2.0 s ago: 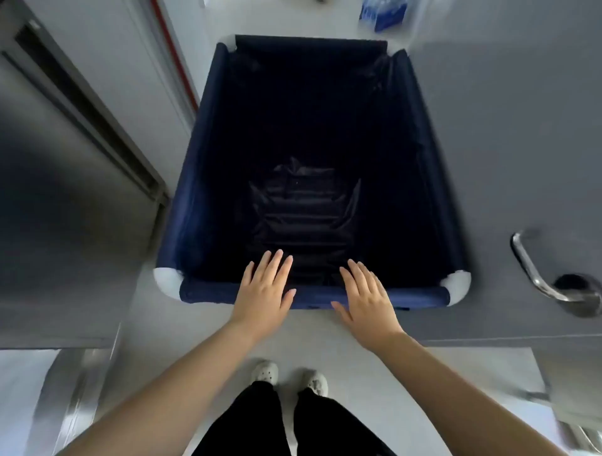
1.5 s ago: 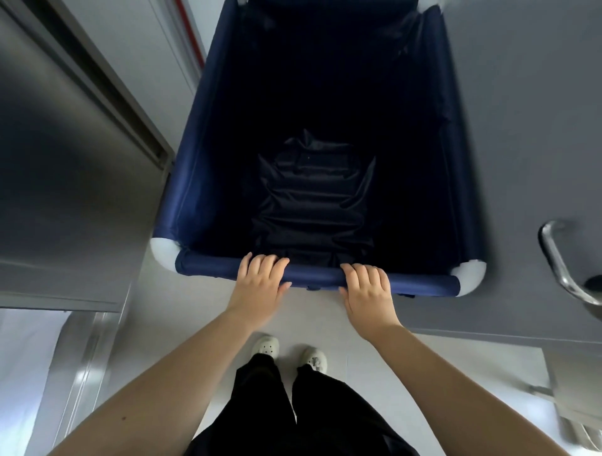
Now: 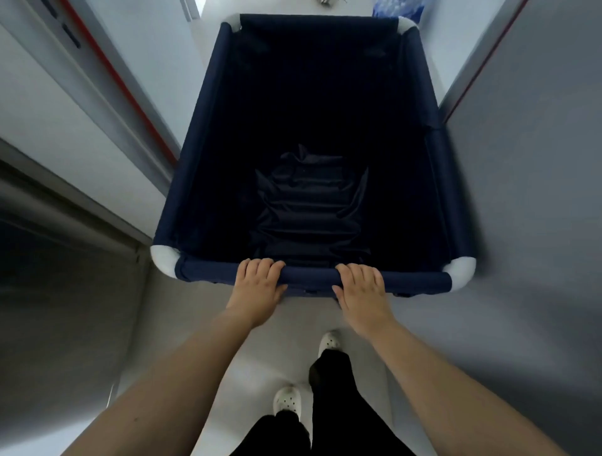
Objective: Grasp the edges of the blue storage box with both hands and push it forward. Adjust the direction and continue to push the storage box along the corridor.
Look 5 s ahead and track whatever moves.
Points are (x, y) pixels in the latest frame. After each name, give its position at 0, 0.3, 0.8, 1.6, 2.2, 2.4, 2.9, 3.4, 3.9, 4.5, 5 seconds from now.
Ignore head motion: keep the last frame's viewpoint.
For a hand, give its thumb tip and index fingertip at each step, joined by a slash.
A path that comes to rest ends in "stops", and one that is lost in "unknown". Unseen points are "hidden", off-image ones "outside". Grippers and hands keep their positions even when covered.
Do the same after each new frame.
navy blue fabric storage cart: (315, 150) (325, 117) (324, 63) outside outside outside outside outside outside outside outside
left hand: (283, 284)/(277, 264) (289, 235)/(285, 217) (300, 170)/(295, 157) (323, 70)/(317, 61) (388, 19)/(381, 10) (378, 26)/(377, 15) (361, 5)/outside (351, 3)/outside (357, 13)/(368, 5) (371, 29)/(390, 18) (347, 24)/(375, 13)
right hand: (336, 287)/(342, 269) (338, 238)/(341, 222) (340, 174)/(346, 160) (352, 64)/(355, 62) (392, 12)/(395, 7) (385, 12)/(389, 11) (386, 11)/(397, 12) (386, 8)/(399, 13) (392, 25)/(405, 28) (384, 29)/(400, 30) (384, 42)/(400, 38)

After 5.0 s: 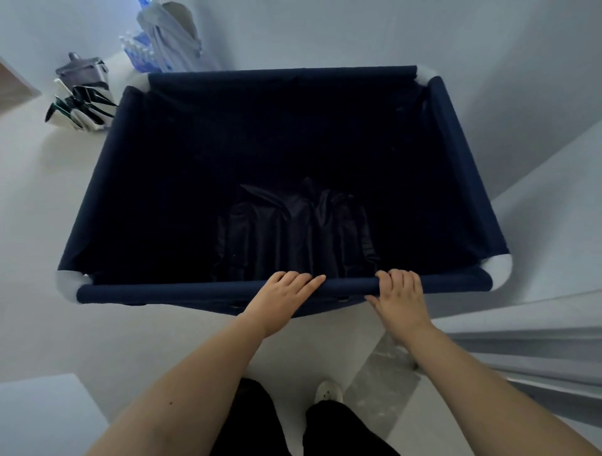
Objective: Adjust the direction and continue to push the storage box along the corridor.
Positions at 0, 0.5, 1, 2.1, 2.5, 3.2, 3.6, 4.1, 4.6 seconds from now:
navy blue fabric storage cart: (284, 186) (188, 194) (72, 189) (6, 167) (76, 156) (229, 137) (298, 137) (324, 131) (272, 117)
left hand: (286, 309)/(317, 274) (221, 295)/(243, 265) (117, 290)/(135, 256) (96, 244)/(101, 214) (149, 234)/(158, 208) (267, 232)/(286, 208) (311, 239)/(332, 218) (303, 229)/(327, 213) (209, 188)/(230, 171)
right hand: (371, 305)/(386, 285) (290, 285)/(313, 265) (185, 269)/(207, 246) (139, 203)/(155, 189) (196, 202)/(212, 189) (325, 222)/(342, 211) (369, 240)/(389, 231) (360, 248)/(383, 244) (274, 204)/(296, 206)

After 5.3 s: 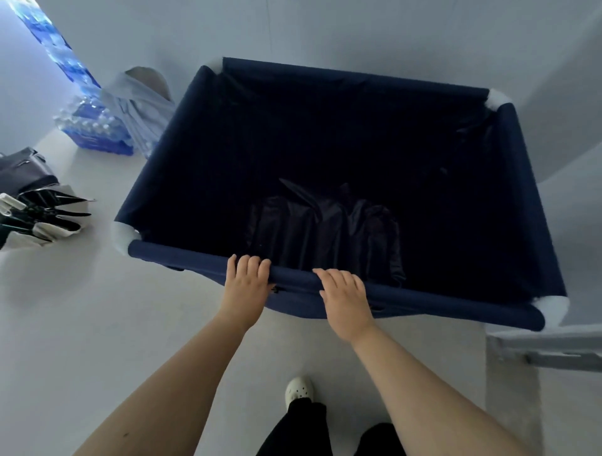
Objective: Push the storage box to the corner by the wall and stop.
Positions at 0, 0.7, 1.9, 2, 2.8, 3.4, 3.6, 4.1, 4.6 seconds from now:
navy blue fabric storage cart: (346, 193) (349, 154) (535, 176) (545, 176) (510, 166) (381, 155) (339, 153) (280, 141) (304, 130)
left hand: (266, 287)/(261, 266) (329, 256)/(318, 239) (472, 267)/(468, 248) (476, 265)/(471, 245) (435, 254)/(428, 235) (319, 243)/(317, 223) (276, 237)/(274, 215) (224, 221)/(216, 206) (267, 215)/(257, 198)
right hand: (323, 291)/(317, 270) (391, 234)/(394, 223) (556, 266)/(553, 254) (561, 267)/(557, 255) (510, 253)/(507, 242) (388, 241)/(392, 231) (339, 236)/(344, 227) (282, 221)/(287, 211) (321, 203)/(327, 197)

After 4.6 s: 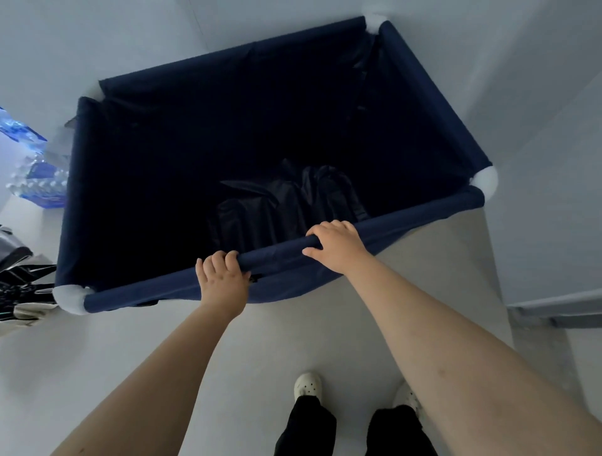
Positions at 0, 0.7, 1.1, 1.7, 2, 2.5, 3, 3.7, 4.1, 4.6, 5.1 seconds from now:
navy blue fabric storage cart: (263, 167) (403, 149) (500, 144) (540, 132) (527, 124) (527, 130) (492, 122) (484, 121) (512, 120) (532, 122) (527, 123)
left hand: (246, 271)/(231, 253) (355, 266)/(343, 244) (444, 260)/(444, 228) (448, 235)/(450, 209) (450, 230)/(463, 200) (461, 227)/(464, 198) (365, 219)/(379, 194) (355, 217)/(368, 189) (364, 217)/(361, 190) stops
right hand: (303, 247)/(308, 234) (436, 243)/(434, 230) (540, 242)/(534, 228) (548, 231)/(543, 219) (550, 221)/(544, 210) (550, 221)/(542, 209) (427, 219)/(439, 198) (430, 222)/(438, 201) (487, 216)/(490, 207) stops

